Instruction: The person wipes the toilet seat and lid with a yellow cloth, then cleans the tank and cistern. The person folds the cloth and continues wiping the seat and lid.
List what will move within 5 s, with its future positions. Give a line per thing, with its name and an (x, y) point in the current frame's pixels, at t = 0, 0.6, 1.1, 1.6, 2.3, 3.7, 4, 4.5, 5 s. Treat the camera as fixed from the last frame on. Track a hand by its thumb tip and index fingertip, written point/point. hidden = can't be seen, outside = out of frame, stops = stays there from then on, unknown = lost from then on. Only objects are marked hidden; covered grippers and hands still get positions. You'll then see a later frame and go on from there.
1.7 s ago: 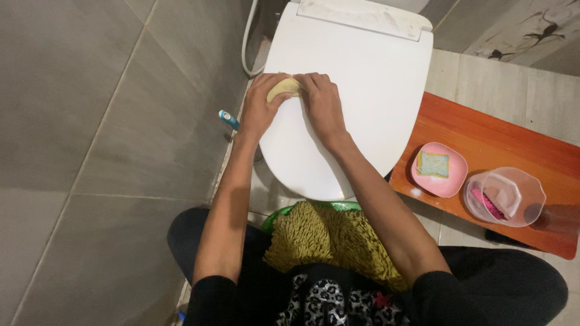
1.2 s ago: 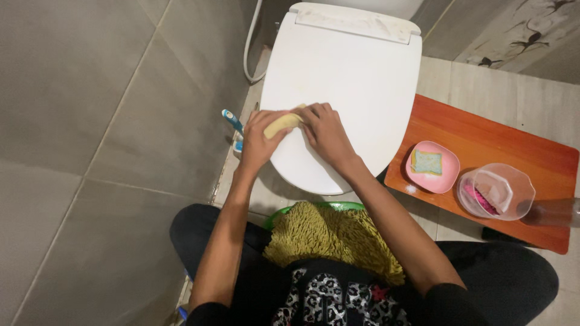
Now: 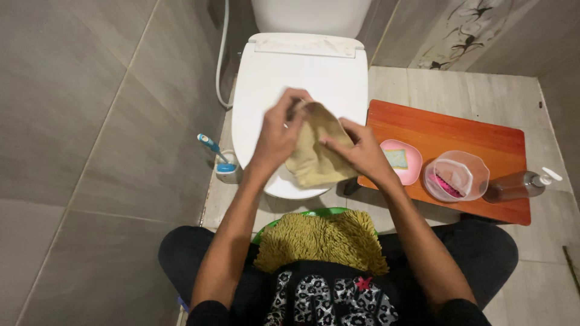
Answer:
yellow cloth: (319, 149) (299, 126) (301, 122) (298, 124) (324, 125) (339, 86) (316, 99) (315, 97) (322, 45)
left hand: (306, 108)/(310, 100) (244, 68)/(245, 66) (222, 69)/(214, 66) (213, 71)/(203, 50) (293, 85)/(295, 70) (287, 79)/(288, 72) (274, 57)/(276, 47) (257, 45)/(262, 45) (265, 34)/(270, 28)
right hand: (324, 141)/(331, 138) (341, 128)/(346, 117) (366, 99)/(365, 99) (407, 94)/(408, 88) (354, 76)/(343, 86) (401, 52)/(382, 49) (392, 51)/(378, 42) (380, 55)/(373, 51) (390, 26)/(382, 24)

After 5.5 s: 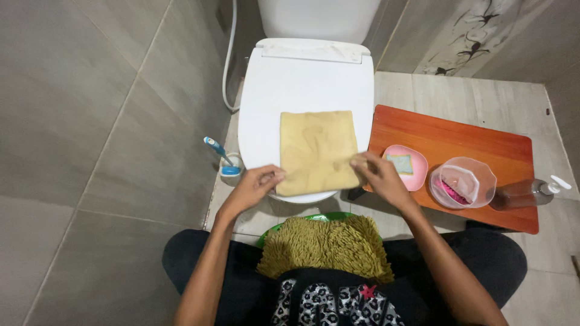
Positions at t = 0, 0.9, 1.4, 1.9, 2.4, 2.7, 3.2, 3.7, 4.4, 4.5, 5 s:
yellow cloth: (317, 152) (314, 140) (314, 140) (320, 145) (328, 90) (318, 98) (309, 153) (307, 146) (310, 144) (307, 145) (304, 145)
left hand: (283, 177)/(287, 175) (283, 119)/(276, 111) (288, 129)/(277, 110) (307, 127)/(286, 89) (290, 96)/(285, 87) (279, 110)/(280, 99) (276, 180)/(278, 170) (282, 143)/(278, 140) (300, 141)/(303, 124) (305, 143)/(307, 125) (307, 150)/(296, 127)
right hand: (353, 165)/(350, 163) (345, 115)/(350, 112) (337, 125)/(335, 111) (310, 119)/(310, 117) (351, 62)/(346, 59) (346, 94)/(341, 87) (339, 173)/(331, 168) (332, 136)/(333, 137) (322, 134)/(324, 117) (315, 140)/(316, 120) (312, 150)/(315, 126)

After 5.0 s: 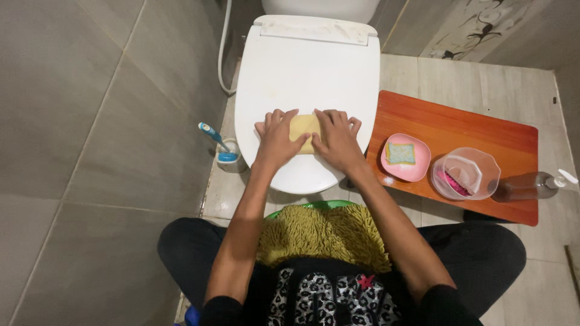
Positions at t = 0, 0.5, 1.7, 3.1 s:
yellow cloth: (305, 132) (315, 135) (304, 135) (268, 92)
left hand: (309, 137)/(297, 113) (300, 133)/(301, 122) (288, 148)/(305, 130) (251, 98)/(265, 82)
right hand: (314, 138)/(317, 112) (324, 134)/(321, 121) (315, 144)/(308, 131) (284, 98)/(275, 82)

